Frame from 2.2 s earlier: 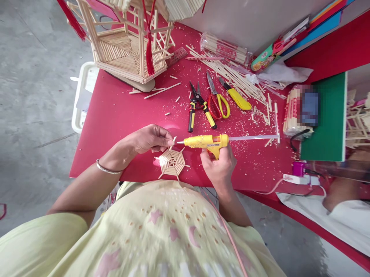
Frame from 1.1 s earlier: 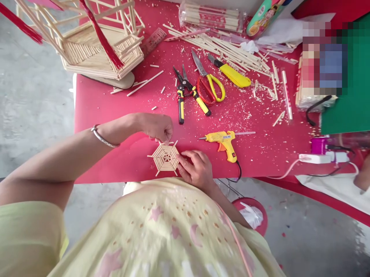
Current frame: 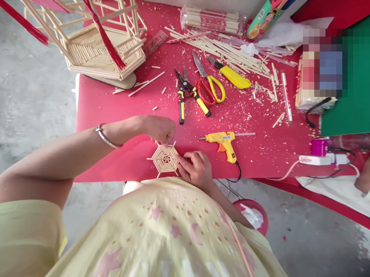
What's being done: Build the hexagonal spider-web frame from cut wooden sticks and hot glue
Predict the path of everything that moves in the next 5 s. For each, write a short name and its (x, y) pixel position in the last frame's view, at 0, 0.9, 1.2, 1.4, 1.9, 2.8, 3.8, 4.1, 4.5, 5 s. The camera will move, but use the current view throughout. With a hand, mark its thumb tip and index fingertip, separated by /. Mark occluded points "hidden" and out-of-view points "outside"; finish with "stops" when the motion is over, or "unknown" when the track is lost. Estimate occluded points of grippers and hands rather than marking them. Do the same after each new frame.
hexagonal wooden stick web frame: (166, 159) (166, 159) (166, 159) (166, 159) (166, 159) (168, 159) (161, 142) (154, 132) (148, 122) (144, 106)
left hand: (164, 145)/(161, 145) (164, 145)/(159, 146) (164, 146)/(160, 146) (165, 146)/(161, 146) (164, 145)/(161, 146) (152, 148)/(151, 146) (150, 144)/(148, 141) (141, 135)/(142, 130) (134, 127)/(132, 123) (124, 111)/(124, 106)
right hand: (178, 165)/(175, 156) (178, 165)/(175, 156) (178, 165)/(175, 156) (178, 165)/(175, 156) (178, 165)/(175, 157) (186, 165)/(185, 157) (182, 152)/(181, 150) (179, 156)/(181, 145) (212, 153)/(209, 147) (222, 153)/(223, 147)

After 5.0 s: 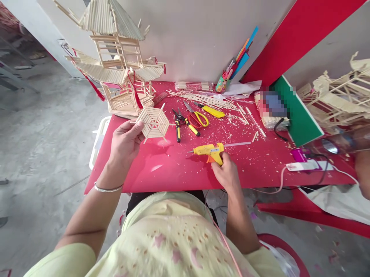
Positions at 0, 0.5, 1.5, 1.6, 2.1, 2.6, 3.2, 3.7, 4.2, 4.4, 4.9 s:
yellow hot glue gun: (212, 152) (218, 135) (202, 137) (201, 137) (199, 138) (197, 139) (197, 140) (192, 139) (191, 140) (191, 140) (197, 140)
hexagonal wooden stick web frame: (154, 123) (158, 130) (158, 139) (159, 140) (159, 140) (160, 140) (160, 140) (162, 143) stops
left hand: (144, 122)/(143, 123) (149, 129)/(145, 128) (150, 135)/(147, 136) (150, 135)/(147, 136) (151, 135)/(147, 135) (152, 135)/(148, 136) (152, 136)/(148, 136) (157, 140)/(153, 140) stops
right hand: (212, 161)/(213, 156) (211, 147)/(213, 144) (201, 145)/(202, 143) (202, 146)/(202, 145) (201, 146)/(201, 145) (198, 148)/(199, 145) (198, 150)/(199, 145) (193, 149)/(194, 146) (191, 150)/(193, 148) (192, 151)/(194, 149) (197, 151)/(198, 148)

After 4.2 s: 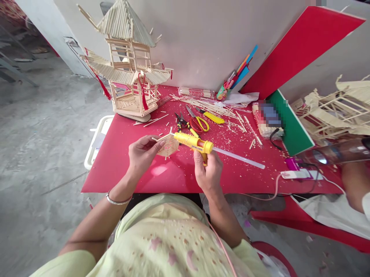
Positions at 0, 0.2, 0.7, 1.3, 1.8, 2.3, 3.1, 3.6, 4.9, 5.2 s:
yellow hot glue gun: (195, 143) (195, 143) (200, 144) (208, 145) (202, 143) (201, 146) (202, 149) (203, 145) (212, 153) (214, 150)
hexagonal wooden stick web frame: (167, 145) (167, 145) (168, 145) (162, 142) (162, 144) (162, 144) (162, 145) (166, 147) (168, 162) (168, 161)
left hand: (166, 143)/(161, 141) (165, 142)/(160, 142) (164, 143)/(159, 140) (155, 152)/(160, 151) (156, 157)/(163, 156) (157, 157)/(164, 158) (157, 158)/(163, 158) (158, 158)/(163, 157) (161, 147)/(163, 148) (161, 149)/(165, 149)
right hand: (196, 153)/(197, 151) (196, 154)/(197, 152) (201, 153)/(201, 151) (210, 152)/(207, 156) (205, 150)/(204, 156) (206, 153)/(203, 159) (206, 155)/(207, 164) (207, 153)/(206, 159) (217, 154)/(218, 151) (181, 156)/(178, 153)

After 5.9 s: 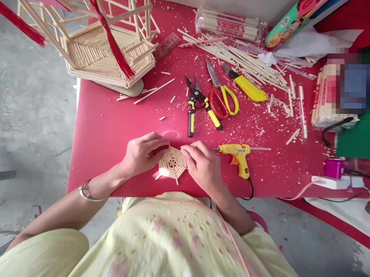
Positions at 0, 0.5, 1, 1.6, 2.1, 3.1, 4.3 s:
right hand: (185, 151)/(181, 149) (176, 145)/(174, 149) stops

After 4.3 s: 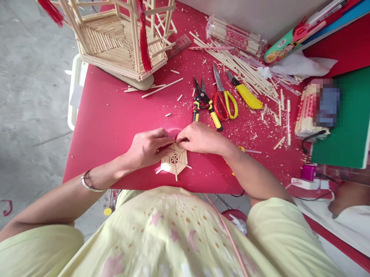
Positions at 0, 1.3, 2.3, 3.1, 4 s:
hexagonal wooden stick web frame: (174, 159) (177, 163) (179, 167) (170, 185) (170, 190)
left hand: (172, 148)/(176, 142) (172, 149)/(166, 153) (163, 166)/(161, 160) (181, 177)/(178, 171) (186, 182)/(182, 178)
right hand: (183, 142)/(178, 147) (194, 142)/(188, 144) (195, 168)/(195, 168) (199, 178)/(196, 173) (184, 183)/(181, 176)

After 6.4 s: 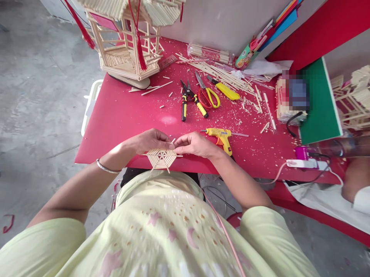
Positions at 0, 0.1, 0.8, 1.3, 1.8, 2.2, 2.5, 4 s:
left hand: (177, 147)/(173, 151) (177, 145)/(173, 151) (177, 144)/(175, 150) (177, 133)/(171, 147) (176, 133)/(171, 147) (176, 133)/(171, 147) (176, 134)/(170, 147) (173, 150)/(171, 147)

